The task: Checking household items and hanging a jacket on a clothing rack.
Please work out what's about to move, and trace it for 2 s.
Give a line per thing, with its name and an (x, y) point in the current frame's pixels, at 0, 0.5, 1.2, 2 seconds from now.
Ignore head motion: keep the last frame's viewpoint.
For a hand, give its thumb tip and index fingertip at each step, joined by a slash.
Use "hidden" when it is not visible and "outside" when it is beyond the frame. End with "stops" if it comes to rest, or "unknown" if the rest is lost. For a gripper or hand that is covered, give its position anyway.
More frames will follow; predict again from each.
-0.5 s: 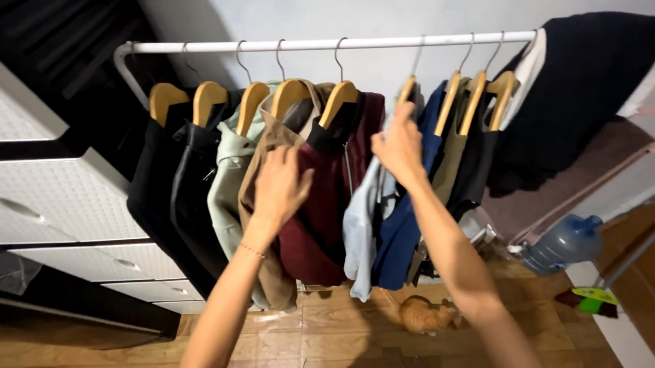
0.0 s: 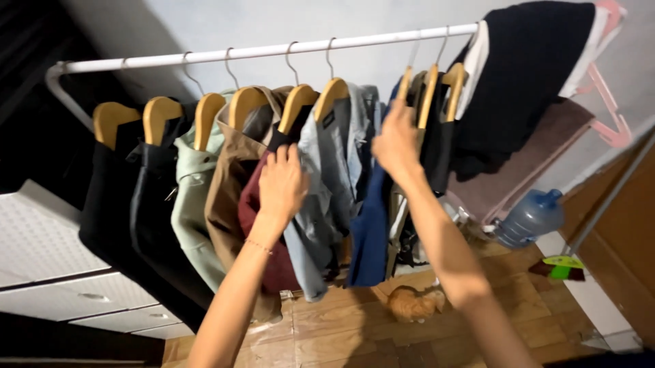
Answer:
light blue denim jacket on hanger: (325, 184) (311, 189) (312, 180) (312, 180)
navy jacket on hanger: (375, 204) (360, 183) (340, 201) (343, 215)
olive jacket on hanger: (403, 199) (403, 184) (375, 172) (375, 172)
black jacket on hanger: (435, 164) (435, 164) (412, 186) (401, 191)
left hand: (310, 174)/(297, 150) (341, 166)/(339, 134) (355, 165)/(360, 140) (352, 172)/(351, 141)
right hand: (379, 132)/(394, 105) (399, 130)/(421, 105) (392, 135)/(419, 120) (442, 88)/(504, 29)

